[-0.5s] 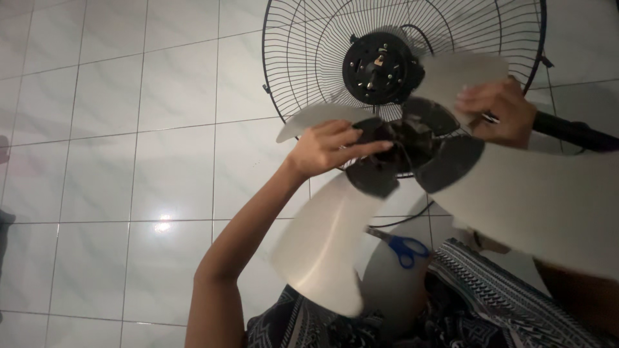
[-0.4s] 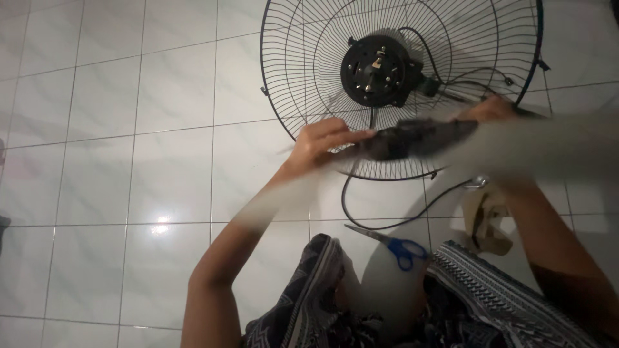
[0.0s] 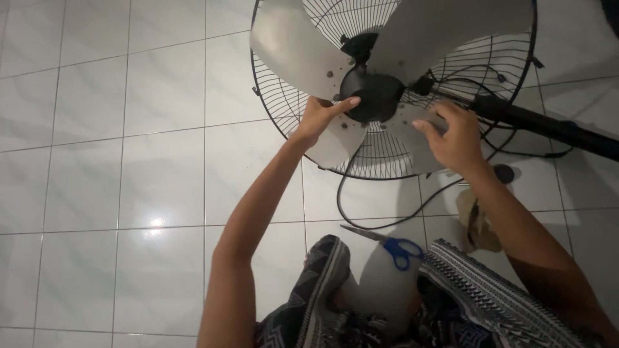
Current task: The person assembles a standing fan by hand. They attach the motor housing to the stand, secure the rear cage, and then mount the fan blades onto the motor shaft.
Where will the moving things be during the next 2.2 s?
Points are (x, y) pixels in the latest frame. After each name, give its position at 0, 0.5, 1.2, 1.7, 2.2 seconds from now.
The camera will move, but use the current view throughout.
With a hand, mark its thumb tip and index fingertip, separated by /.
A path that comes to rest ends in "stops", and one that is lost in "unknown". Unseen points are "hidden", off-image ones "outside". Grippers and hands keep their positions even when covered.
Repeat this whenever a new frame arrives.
right hand: (416, 124)/(430, 119) (410, 123)/(421, 111) (387, 120)/(396, 111) (390, 117)/(400, 115) (390, 117)/(401, 114)

